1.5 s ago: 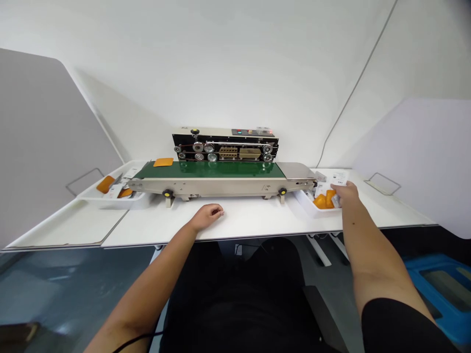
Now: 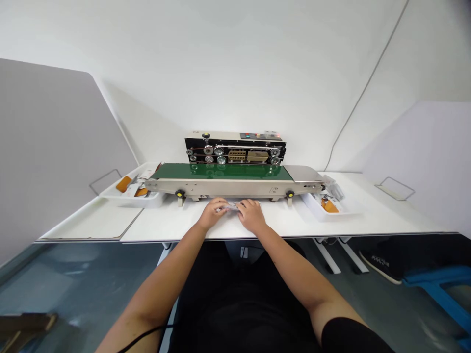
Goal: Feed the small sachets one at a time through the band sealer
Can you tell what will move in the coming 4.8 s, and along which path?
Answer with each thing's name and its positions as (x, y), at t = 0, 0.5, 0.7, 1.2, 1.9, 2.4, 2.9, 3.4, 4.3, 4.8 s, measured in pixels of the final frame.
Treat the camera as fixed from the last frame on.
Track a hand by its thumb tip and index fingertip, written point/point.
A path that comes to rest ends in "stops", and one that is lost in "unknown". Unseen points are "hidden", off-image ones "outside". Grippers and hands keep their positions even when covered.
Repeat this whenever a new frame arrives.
bunch of white sachets: (232, 206) (232, 208) (230, 211) (232, 215) (232, 215) (232, 215) (232, 215) (227, 213) (231, 219) (231, 219)
white printed sachet: hidden hidden (229, 208) (225, 206) (224, 167) (259, 164) (223, 164) stops
white printed sachet: hidden hidden hidden hidden hidden hidden hidden hidden (236, 204) (244, 189)
left hand: (229, 208)/(230, 207) (228, 206)/(228, 211) (227, 205)/(228, 206) (228, 209)/(222, 208) (231, 212)/(232, 211) (230, 210)/(230, 211) (231, 211)/(231, 210) (237, 219)/(239, 210) (230, 208)/(231, 208) (227, 206)/(225, 203)
right hand: (238, 213)/(235, 205) (239, 209)/(235, 207) (240, 208)/(237, 208) (240, 208)/(239, 202) (281, 164)/(280, 161) (286, 162)/(287, 160) unknown

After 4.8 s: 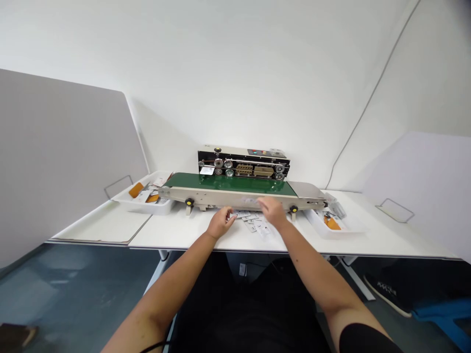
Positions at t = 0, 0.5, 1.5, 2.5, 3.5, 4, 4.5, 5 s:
bunch of white sachets: (255, 225) (255, 225) (242, 219) (252, 222) stops
white printed sachet: (251, 201) (286, 176) (190, 173) (190, 173) (190, 173) (190, 173) (190, 173) hidden
white printed sachet: hidden hidden hidden (245, 213) (244, 219) (257, 195) (278, 175) (254, 173)
left hand: (234, 217)/(233, 214) (234, 217)/(233, 214) (240, 228)/(241, 214) (236, 217)/(237, 214) (234, 214)/(231, 214) (236, 219)/(234, 212) stops
right hand: (262, 202)/(257, 201) (285, 177)/(287, 176) (244, 227)/(244, 217) (250, 218)/(247, 213) (248, 223)/(246, 212) (262, 194)/(260, 190) (280, 176)/(283, 175) (275, 177)/(280, 173)

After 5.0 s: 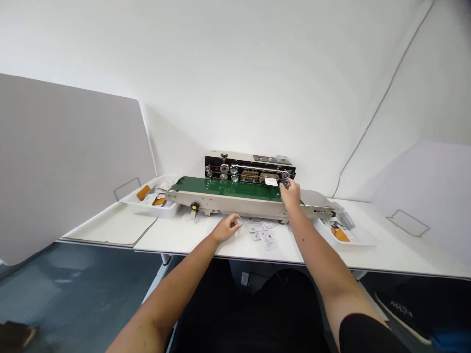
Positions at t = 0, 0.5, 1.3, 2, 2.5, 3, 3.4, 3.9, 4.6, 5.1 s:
white printed sachet: hidden hidden (252, 225) (251, 235) (254, 216) (289, 183) (269, 185) stops
white printed sachet: hidden hidden hidden hidden hidden hidden hidden (266, 235) (251, 233) (254, 230)
left hand: (241, 225)/(240, 220) (243, 234)/(248, 229) (244, 227)/(244, 228) (244, 228)/(239, 223) (242, 223)/(240, 218) (242, 222)/(240, 218) (242, 222)/(241, 218) (242, 221)/(240, 222) (244, 226)/(241, 223) (242, 222)/(239, 219)
right hand: (282, 184)/(287, 180) (250, 231)/(247, 223) (254, 229)/(250, 223) (254, 229)/(252, 228) (260, 209)/(259, 209) (293, 184)/(295, 183) (290, 188)/(294, 185) (264, 237)/(267, 224) (249, 234)/(247, 224) (260, 222)/(257, 217)

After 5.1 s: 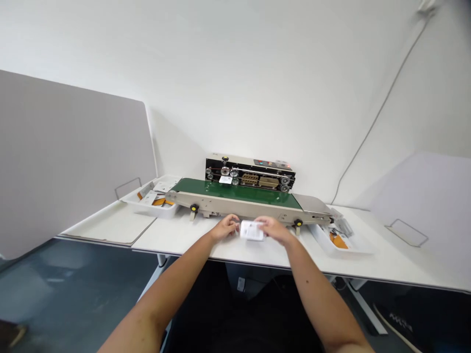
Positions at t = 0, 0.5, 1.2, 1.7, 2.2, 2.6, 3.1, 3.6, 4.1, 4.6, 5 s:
white printed sachet: (252, 230) (253, 210) (254, 186) (254, 186) (254, 186) (254, 186) (254, 186) (254, 186) (254, 186) hidden hidden
white printed sachet: hidden hidden hidden (253, 238) (251, 236) (245, 241) (241, 237) (246, 214) (251, 186) stops
left hand: (240, 224)/(238, 221) (240, 223)/(238, 222) (241, 224)/(239, 225) (241, 224)/(239, 225) (240, 225)/(240, 224) (243, 233)/(243, 230) (241, 229)/(238, 227) (240, 225)/(238, 226) stops

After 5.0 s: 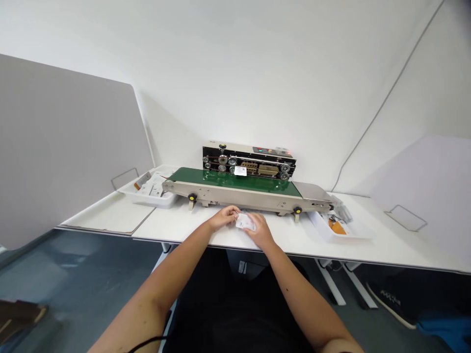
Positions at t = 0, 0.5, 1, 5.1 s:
white printed sachet: (245, 222) (241, 220) (256, 215) (179, 168)
right hand: (245, 227)/(245, 213) (245, 225)/(243, 213) (263, 213)/(263, 209) (256, 221)/(254, 221)

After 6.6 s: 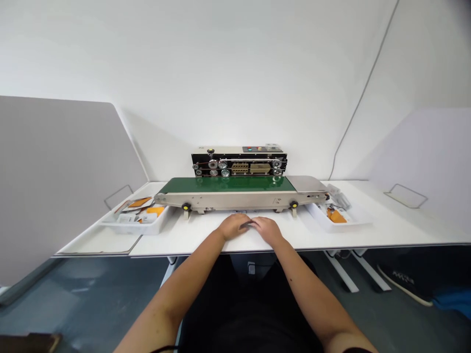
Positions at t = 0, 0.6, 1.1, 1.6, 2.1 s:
white printed sachet: (249, 222) (252, 222) (264, 199) (263, 186) (263, 173)
left hand: (249, 230)/(254, 223) (247, 217)/(245, 215) (244, 216)/(242, 212) (243, 214)/(242, 213) (243, 227)/(244, 216)
right hand: (253, 225)/(250, 223) (258, 219)/(256, 213) (272, 198)/(271, 198) unknown

